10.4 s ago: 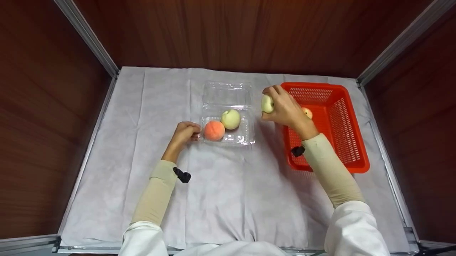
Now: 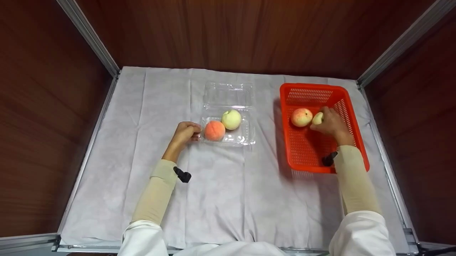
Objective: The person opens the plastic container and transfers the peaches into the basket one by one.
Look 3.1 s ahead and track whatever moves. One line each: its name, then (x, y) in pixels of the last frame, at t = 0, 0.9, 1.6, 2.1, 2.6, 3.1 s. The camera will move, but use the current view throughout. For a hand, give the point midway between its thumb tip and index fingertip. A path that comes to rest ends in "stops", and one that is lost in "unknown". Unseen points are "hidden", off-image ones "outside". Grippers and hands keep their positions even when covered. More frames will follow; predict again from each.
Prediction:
pale yellow peach with pink blush: (320, 119) (318, 121) (317, 123) (317, 123) (317, 123) (326, 139)

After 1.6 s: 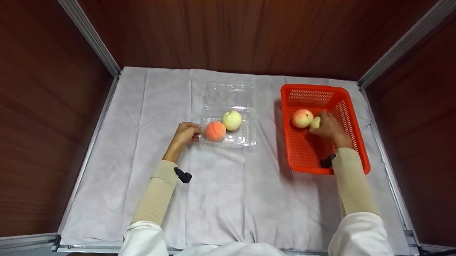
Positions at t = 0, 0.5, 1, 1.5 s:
pale yellow peach with pink blush: (318, 124) (318, 124) (318, 124) (327, 140)

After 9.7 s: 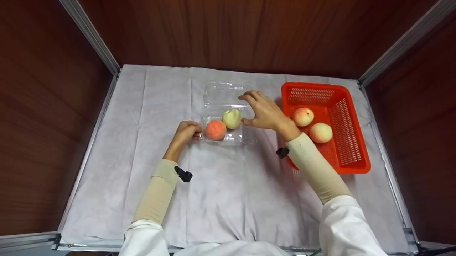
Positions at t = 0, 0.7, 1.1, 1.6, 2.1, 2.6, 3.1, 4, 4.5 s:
pale yellow-green peach: (232, 119) (232, 119) (232, 119) (232, 119) (232, 120) (231, 122) (232, 127) stops
right hand: (243, 107) (239, 112) (237, 116) (235, 119) (233, 120) (232, 121) (231, 126) stops

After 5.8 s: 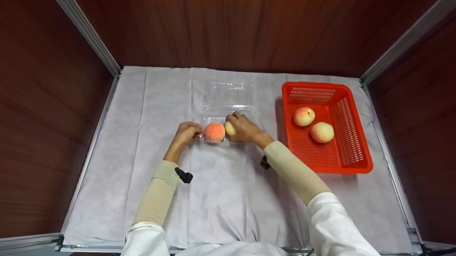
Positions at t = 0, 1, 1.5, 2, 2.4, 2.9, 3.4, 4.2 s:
pale yellow-green peach: (232, 128) (232, 127) (234, 126) (233, 125) (234, 125) (236, 123) (239, 122) (244, 119)
right hand: (231, 128) (233, 126) (233, 125) (233, 124) (233, 124) (235, 123) (238, 122) (244, 118)

